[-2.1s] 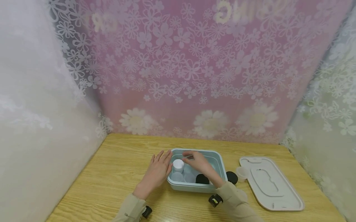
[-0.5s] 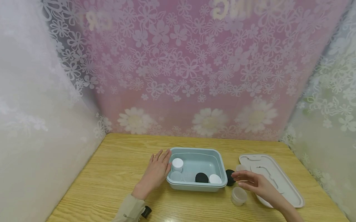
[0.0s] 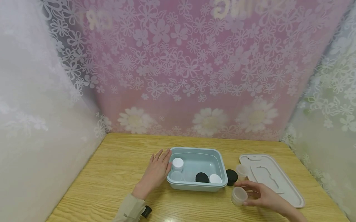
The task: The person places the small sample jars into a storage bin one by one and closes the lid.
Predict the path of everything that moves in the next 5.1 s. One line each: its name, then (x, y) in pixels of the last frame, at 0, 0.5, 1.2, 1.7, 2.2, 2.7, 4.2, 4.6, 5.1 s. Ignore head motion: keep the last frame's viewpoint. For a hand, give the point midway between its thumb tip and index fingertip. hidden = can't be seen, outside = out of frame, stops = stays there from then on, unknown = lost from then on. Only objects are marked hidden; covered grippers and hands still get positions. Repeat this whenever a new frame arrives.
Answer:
clear plastic sample jar: (239, 196) (240, 191) (235, 168) (222, 160) (202, 158) (192, 162) (189, 165) stops
right hand: (242, 191) (243, 186) (240, 164) (225, 156) (205, 155) (195, 160) (206, 151) (223, 149) (244, 153)

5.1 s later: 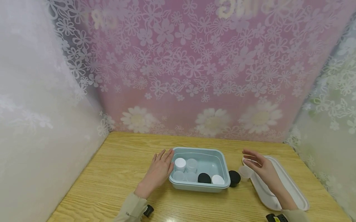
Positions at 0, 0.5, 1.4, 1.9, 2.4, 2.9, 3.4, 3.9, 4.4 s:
clear plastic sample jar: (245, 173) (245, 173) (246, 163) (239, 155) (225, 152) (211, 158) (205, 162) (203, 165) (202, 166)
right hand: (247, 155) (248, 167) (249, 160) (242, 153) (228, 150) (214, 156) (208, 161) (205, 165) (207, 157)

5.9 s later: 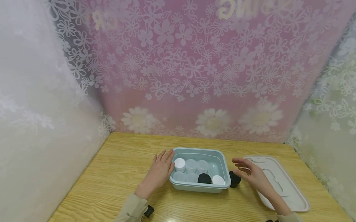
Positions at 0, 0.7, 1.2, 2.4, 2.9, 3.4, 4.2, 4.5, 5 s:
black sample jar: (235, 179) (236, 177) (238, 169) (219, 157) (217, 161) (215, 164) (213, 166) stops
right hand: (236, 164) (237, 173) (241, 166) (222, 154) (218, 159) (216, 164) (215, 166) (213, 165) (223, 155)

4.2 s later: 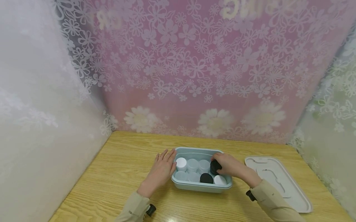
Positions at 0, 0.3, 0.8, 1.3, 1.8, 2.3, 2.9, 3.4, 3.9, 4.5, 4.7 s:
white storage bin lid: (278, 184) (278, 184) (278, 184) (278, 184) (278, 184) (278, 184) (278, 184) (279, 184) (281, 176) (269, 163) (261, 160)
right hand: (217, 166) (215, 165) (225, 156) (249, 156) (274, 156) (288, 164) (301, 181) unknown

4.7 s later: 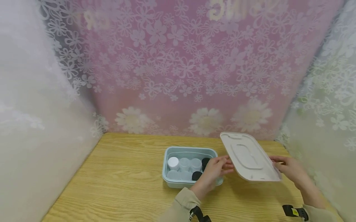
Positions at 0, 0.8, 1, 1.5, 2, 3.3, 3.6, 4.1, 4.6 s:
white storage bin lid: (249, 156) (221, 152) (215, 151) (213, 155) (203, 143) (201, 138) (201, 145) (201, 147) (201, 144)
left hand: (232, 158) (201, 146) (195, 144) (194, 144) (185, 140) (184, 139) (177, 138) stops
right hand: (274, 159) (244, 151) (239, 151) (235, 150) (237, 141) (231, 145) (232, 146) (233, 145) (230, 144)

